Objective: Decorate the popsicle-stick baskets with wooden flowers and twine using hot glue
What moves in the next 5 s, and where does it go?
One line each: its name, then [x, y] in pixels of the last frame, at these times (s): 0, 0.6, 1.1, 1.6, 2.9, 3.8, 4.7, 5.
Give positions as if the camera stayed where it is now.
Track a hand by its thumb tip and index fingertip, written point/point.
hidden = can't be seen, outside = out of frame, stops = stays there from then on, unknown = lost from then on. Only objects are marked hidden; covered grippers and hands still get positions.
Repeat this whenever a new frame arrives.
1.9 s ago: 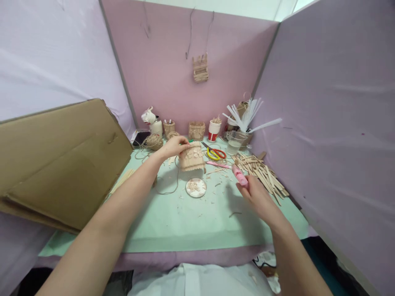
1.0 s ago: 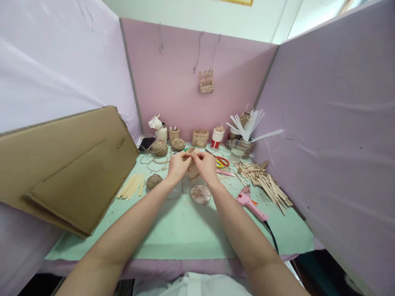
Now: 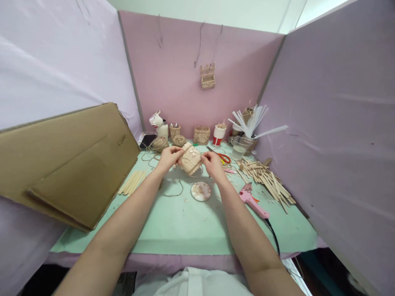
left hand: [184, 151]/[184, 152] [187, 152]/[187, 153] [188, 152]/[188, 153] [188, 152]/[187, 153] [187, 152]/[187, 153] [187, 153]/[187, 153] [188, 153]/[189, 153] [190, 156]/[192, 156]
right hand: [202, 156]/[201, 159] [203, 157]/[202, 160] [202, 159]/[202, 160] [205, 159]/[201, 158] [206, 162]/[204, 153] [206, 162]/[204, 152] [210, 161]/[207, 154] [209, 164]/[205, 160]

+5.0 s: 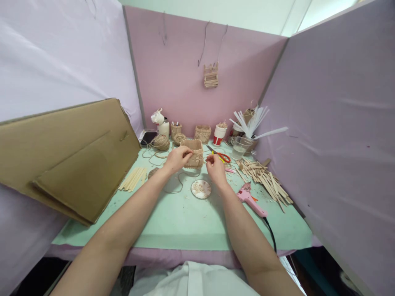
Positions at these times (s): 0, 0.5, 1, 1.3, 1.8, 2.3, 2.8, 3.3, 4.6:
strand of jute twine: [181, 179] [184, 176] [193, 174] [192, 170] [190, 171] [192, 167] [191, 166] [191, 168] [194, 169]
left hand: [191, 154]/[193, 154] [194, 157]/[199, 156] [183, 173]/[183, 174] [183, 164]/[184, 165] [185, 164]/[185, 165] [190, 162]/[190, 164] [190, 165]/[191, 166] [191, 169]/[193, 169] [189, 166]/[189, 165]
right hand: [210, 162]/[206, 159] [202, 171]/[199, 172] [204, 169]/[203, 170] [204, 172]/[198, 169] [197, 173]/[194, 173] [195, 167]/[193, 169] [194, 166]/[192, 169] [194, 165]/[191, 167] [200, 171]/[197, 174]

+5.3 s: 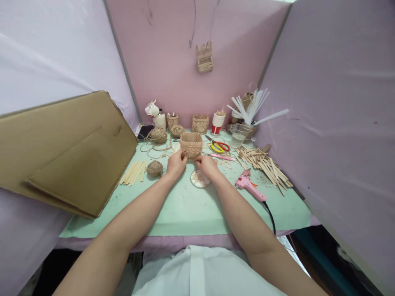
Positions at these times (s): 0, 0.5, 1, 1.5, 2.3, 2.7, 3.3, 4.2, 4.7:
left hand: [185, 156]/[185, 157] [183, 157]/[182, 157] [184, 157]/[184, 157] [186, 159]/[189, 156] [186, 155]/[188, 152] [190, 158]/[192, 151] [189, 157]/[187, 159] [191, 156]/[193, 154] [187, 155]/[190, 154]

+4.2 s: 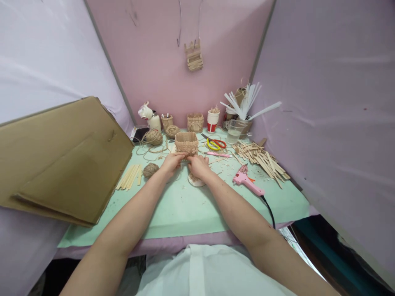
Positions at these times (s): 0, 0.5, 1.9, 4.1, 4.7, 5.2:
red and yellow scissors: [214, 143] [214, 143] [214, 143] [214, 181] [198, 175] [218, 138]
strand of jute twine: [186, 157] [186, 157] [184, 158] [179, 160] [180, 160] [183, 166]
left hand: [187, 156]/[189, 154] [183, 155]/[186, 154] [183, 156]/[185, 157] [180, 158]/[178, 152] [182, 159]/[174, 152] [169, 171]/[166, 171]
right hand: [191, 163]/[187, 161] [190, 163]/[186, 160] [190, 161]/[186, 160] [208, 183]/[216, 188] [194, 170]/[203, 182] [215, 138]/[219, 142]

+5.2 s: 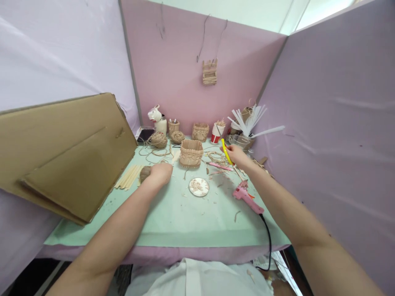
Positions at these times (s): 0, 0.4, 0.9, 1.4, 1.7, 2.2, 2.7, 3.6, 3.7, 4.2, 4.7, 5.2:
popsicle-stick basket with wooden flowers: [191, 153] [191, 153] [191, 152] [192, 151] [192, 152] [194, 154] [191, 150] [187, 147] [188, 147] [187, 149] [198, 158] [200, 159]
pink hot glue gun: [246, 197] [246, 197] [246, 197] [246, 197] [246, 197] [246, 197] [246, 197] [249, 177] [251, 171] [242, 171] [234, 174] [226, 177]
red and yellow scissors: [226, 150] [214, 154] [218, 147] [227, 151] [225, 156] stops
left hand: [170, 176]/[168, 176] [179, 167]/[176, 159] [191, 166]/[183, 149] [191, 165]/[183, 149] [195, 162]/[185, 144] [193, 164]/[188, 150] [192, 157]/[191, 149] [185, 153]/[186, 146] [186, 154]/[187, 146] [190, 156]/[185, 145] [200, 168]/[199, 154] [201, 168]/[201, 156]
right hand: [221, 150]/[224, 155] [215, 155]/[218, 154] [213, 154]/[213, 153] [214, 160]/[217, 158] [213, 163]/[215, 155] [209, 169]/[207, 166] [230, 175]/[228, 172] [245, 181]/[248, 184] [247, 177]/[246, 177] [240, 174]/[231, 178] [233, 179]/[222, 181] [224, 185]/[217, 183]

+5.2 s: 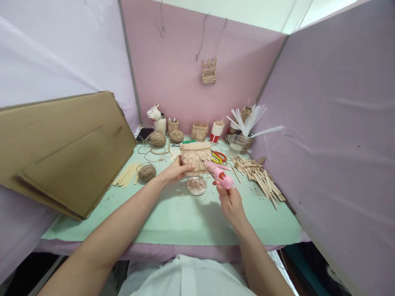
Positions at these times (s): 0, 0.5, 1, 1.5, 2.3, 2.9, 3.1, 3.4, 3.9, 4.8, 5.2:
pink hot glue gun: [221, 176] [220, 176] [220, 175] [220, 176] [222, 179] [238, 193] [240, 194] [245, 197] stops
left hand: [197, 167]/[197, 155] [197, 167]/[196, 155] [198, 168]/[197, 154] [198, 169]/[197, 154] [197, 167]/[196, 154] [189, 158]/[192, 154] [191, 158]/[194, 154] [191, 159]/[196, 160] [192, 160]/[196, 159] [198, 165]/[197, 155] [199, 167]/[192, 155]
right hand: [219, 184]/[213, 182] [217, 184]/[211, 180] [217, 184]/[212, 181] [217, 185]/[213, 183] [222, 182]/[214, 186] [240, 195]/[245, 195] [225, 182]/[221, 175] [194, 174]/[189, 172] [195, 173]/[191, 175] [206, 165]/[208, 169] [205, 166]/[207, 170]

